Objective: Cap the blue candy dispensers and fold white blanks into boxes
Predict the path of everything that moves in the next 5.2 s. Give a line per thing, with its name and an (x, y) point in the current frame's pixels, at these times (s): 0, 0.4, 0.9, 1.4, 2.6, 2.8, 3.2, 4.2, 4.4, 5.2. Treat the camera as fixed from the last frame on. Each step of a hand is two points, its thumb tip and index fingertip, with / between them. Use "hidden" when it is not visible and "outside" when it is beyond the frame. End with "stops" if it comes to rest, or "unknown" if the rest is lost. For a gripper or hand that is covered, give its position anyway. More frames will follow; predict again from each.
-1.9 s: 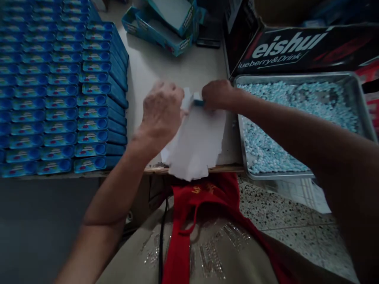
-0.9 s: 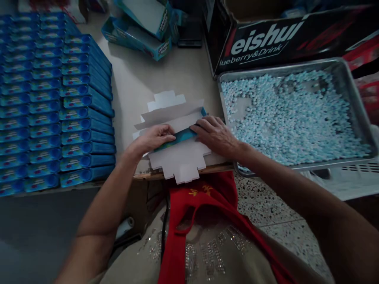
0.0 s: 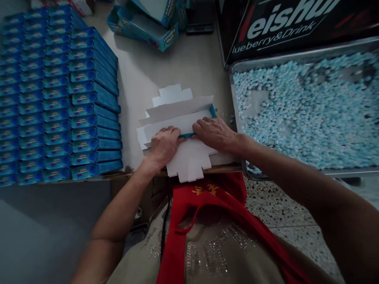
white and blue cardboard box blank: (178, 125) (180, 126) (179, 125) (176, 122) (181, 127) (180, 142) (186, 148) (193, 153) (196, 161) (191, 161)
left hand: (183, 139)/(179, 138) (178, 142)/(180, 141) (165, 113)/(169, 121) (169, 133)/(168, 138) (180, 148)/(176, 144) (192, 169)/(193, 152) (178, 120)/(178, 112) (187, 129)/(188, 123) (193, 137)/(193, 129) (174, 127)/(182, 130)
right hand: (197, 134)/(196, 133) (203, 140)/(198, 140) (199, 119)/(194, 124) (180, 130)/(175, 132) (190, 139)/(189, 141) (197, 142)/(196, 147) (197, 145)/(193, 147) (208, 127)/(210, 120) (212, 133)/(208, 128) (202, 132)/(193, 122)

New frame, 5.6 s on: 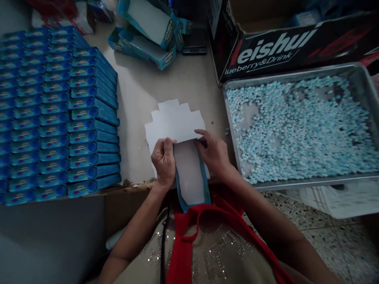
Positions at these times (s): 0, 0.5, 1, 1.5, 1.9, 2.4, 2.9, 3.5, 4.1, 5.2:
white and blue cardboard box blank: (191, 174) (191, 175) (193, 173) (186, 144) (185, 148) (190, 148) (190, 140) (189, 153) (182, 149) outside
left hand: (170, 138)/(174, 145) (178, 147)/(180, 144) (181, 144)/(182, 147) (162, 151)/(158, 146) (164, 160)/(161, 152) (162, 161)/(166, 158) (142, 143)/(143, 147) (198, 196)/(201, 163) (195, 192)/(194, 174) (162, 135)/(155, 124)
right hand: (198, 142)/(194, 133) (195, 143)/(189, 141) (188, 140)/(188, 143) (198, 128)/(204, 126) (185, 175)/(180, 169) (177, 181)/(176, 184) (189, 163)/(188, 166) (191, 198)/(180, 175) (190, 188)/(181, 181) (145, 30)/(139, 14)

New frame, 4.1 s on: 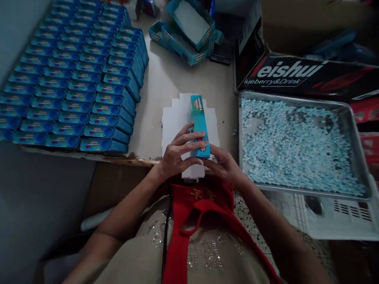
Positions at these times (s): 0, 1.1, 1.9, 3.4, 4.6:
white and blue cardboard box blank: (200, 126) outside (213, 13) stops
white and blue cardboard box blank: (182, 126) (182, 126) (206, 128) (201, 151) (200, 157)
left hand: (204, 166)/(210, 145) (178, 118)/(174, 106) (188, 77)/(182, 73) (197, 111)/(193, 109) (193, 126)/(196, 125)
right hand: (200, 162)/(193, 154) (194, 25)/(192, 12) (214, 105)/(215, 97) (209, 119)/(204, 120) (202, 123)/(200, 128)

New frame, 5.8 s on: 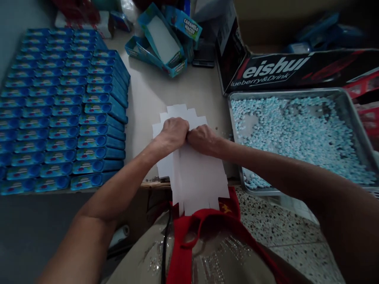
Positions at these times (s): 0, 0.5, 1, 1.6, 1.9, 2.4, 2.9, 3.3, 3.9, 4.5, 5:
white and blue cardboard box blank: (198, 172) (187, 147) (182, 142) (179, 141) (180, 142) (182, 146) (186, 141) (180, 145) (184, 145) (184, 144) (181, 153)
left hand: (186, 134)/(184, 135) (199, 171)/(200, 158) (187, 152)/(179, 162) (185, 159)/(181, 151) (188, 157)/(181, 154) (182, 162)/(177, 159) (178, 159)/(183, 158) (177, 133)/(185, 136) (176, 149)/(172, 158) (181, 161)/(175, 158) (180, 172)/(177, 168)

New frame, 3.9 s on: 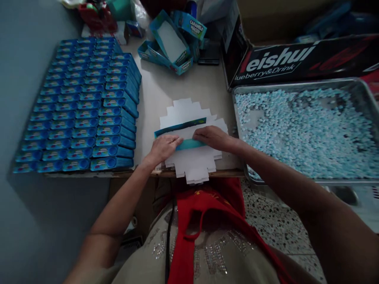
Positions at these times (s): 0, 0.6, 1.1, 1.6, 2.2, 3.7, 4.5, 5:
white and blue cardboard box blank: (188, 135) (188, 135) (185, 143) (187, 156) (191, 159) (196, 163) (196, 172) (192, 166)
left hand: (181, 138)/(177, 147) (185, 151)/(179, 149) (184, 161)/(181, 157) (183, 131)/(182, 126) (185, 132)/(186, 130) (176, 130)/(178, 129) (182, 140)/(181, 141) (180, 135)/(179, 134)
right hand: (194, 136)/(194, 141) (196, 146)/(194, 146) (202, 150)/(197, 152) (202, 135)/(197, 128) (201, 135)/(193, 128) (199, 137)/(204, 122) (188, 138)/(190, 137) (187, 134)/(186, 134)

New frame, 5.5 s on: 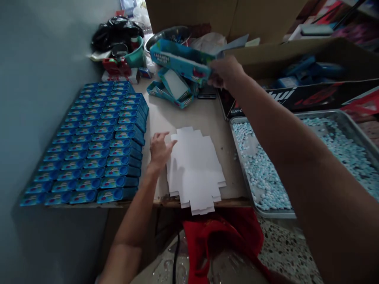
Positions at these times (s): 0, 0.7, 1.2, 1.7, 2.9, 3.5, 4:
white and blue cardboard box blank: (192, 143) (181, 61) stops
white and blue cardboard box blank: (194, 168) (201, 168) (202, 181) (202, 182) (208, 192) (204, 196) (205, 193)
left hand: (175, 143)/(170, 135) (180, 129)/(174, 125) (187, 159)/(184, 142) (186, 152)/(186, 146) (196, 151)/(195, 160) (193, 163)/(193, 157) (186, 160)/(186, 160)

